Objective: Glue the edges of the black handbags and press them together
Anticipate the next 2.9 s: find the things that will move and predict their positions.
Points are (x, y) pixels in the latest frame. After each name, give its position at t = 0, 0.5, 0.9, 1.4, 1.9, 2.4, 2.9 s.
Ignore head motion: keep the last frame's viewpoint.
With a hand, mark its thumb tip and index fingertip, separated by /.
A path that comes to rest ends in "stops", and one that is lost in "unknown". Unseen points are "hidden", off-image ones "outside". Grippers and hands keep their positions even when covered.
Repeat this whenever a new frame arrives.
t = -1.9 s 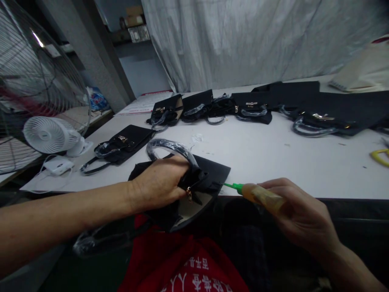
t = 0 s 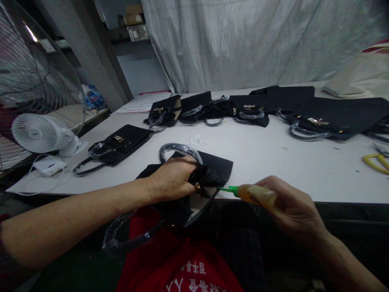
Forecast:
glue bottle with green nozzle: (256, 195) (253, 198) (255, 197) (255, 196) (256, 203) stops
right hand: (254, 197)/(252, 192) (256, 205)/(253, 200) (255, 200)/(252, 196) (254, 199)/(253, 194) (258, 208)/(252, 202) (255, 207)/(254, 202) (256, 207)/(254, 204)

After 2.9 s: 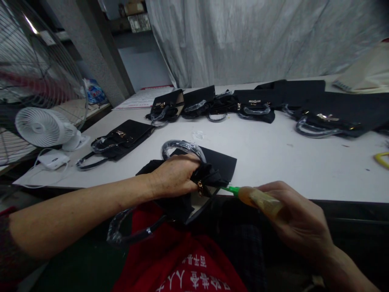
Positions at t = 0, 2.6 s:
glue bottle with green nozzle: (260, 200) (261, 240)
right hand: (261, 205)/(259, 201) (258, 237)/(249, 227)

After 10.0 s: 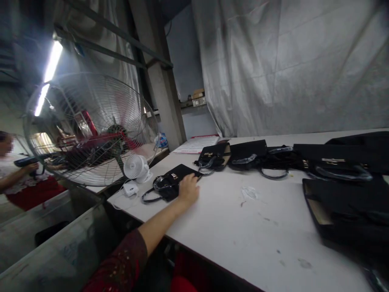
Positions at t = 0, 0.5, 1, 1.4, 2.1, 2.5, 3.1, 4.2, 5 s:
black handbag: (176, 180) (175, 183) (201, 217) (231, 238) (225, 232) (230, 233) (224, 232) (200, 223) (200, 216)
glue bottle with green nozzle: hidden hidden (366, 273) (288, 213) (250, 224) (238, 207) (223, 187) (226, 184) (264, 221)
left hand: (202, 192)/(201, 182) (185, 181)/(184, 177) (200, 159)/(192, 166) (220, 173)/(208, 179) (223, 172)/(210, 178) (227, 175)/(233, 168) (234, 242)/(231, 221) (191, 197)/(189, 191) (205, 194)/(209, 192)

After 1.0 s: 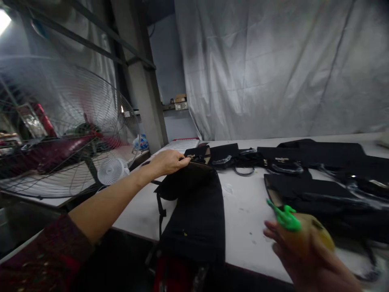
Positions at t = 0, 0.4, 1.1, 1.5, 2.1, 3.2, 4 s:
black handbag: (193, 213) (222, 224) (217, 220) (222, 220) (216, 220) (195, 216) (191, 212)
glue bottle with green nozzle: (304, 232) (259, 199) (233, 212) (224, 199) (212, 183) (214, 180) (243, 208)
left hand: (189, 160)/(181, 167) (208, 171)/(197, 178) (210, 171)/(199, 177) (214, 173)/(218, 166) (220, 231)/(216, 214) (181, 196)/(179, 191) (194, 192)/(196, 190)
right hand: (302, 227)/(280, 220) (263, 193)/(248, 183) (235, 213)/(232, 201) unknown

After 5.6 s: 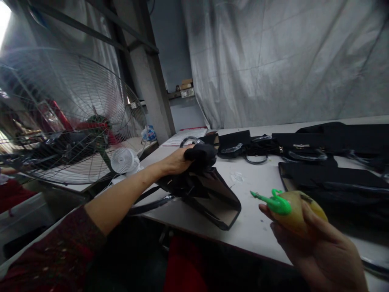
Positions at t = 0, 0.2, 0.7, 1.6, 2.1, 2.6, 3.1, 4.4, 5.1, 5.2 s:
black handbag: (201, 191) (203, 188) (202, 182) (214, 234) stops
glue bottle with green nozzle: (298, 213) (302, 214) (317, 230) (348, 262) (305, 238) (301, 236) (295, 230) (294, 239) (292, 234) (295, 235)
left hand: (198, 159)/(203, 157) (216, 176)/(216, 160) (203, 167)/(206, 162) (245, 209)/(245, 205) stops
right hand: (296, 205)/(287, 198) (299, 206)/(296, 198) unknown

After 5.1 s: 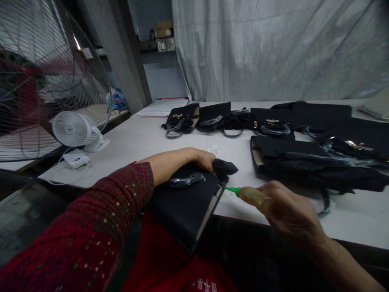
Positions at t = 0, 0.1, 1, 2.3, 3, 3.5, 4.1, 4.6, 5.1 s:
glue bottle with green nozzle: (256, 200) (258, 200) (258, 215) (250, 257) (247, 283) (238, 290) (240, 285) (247, 273) (255, 274)
right hand: (266, 203)/(260, 201) (267, 202)/(260, 201) (261, 222)/(256, 217) (265, 253)/(257, 254) (265, 270)/(249, 275) (260, 273)/(242, 267) (257, 269)/(243, 269) (260, 266)/(255, 265) (258, 279)/(256, 275)

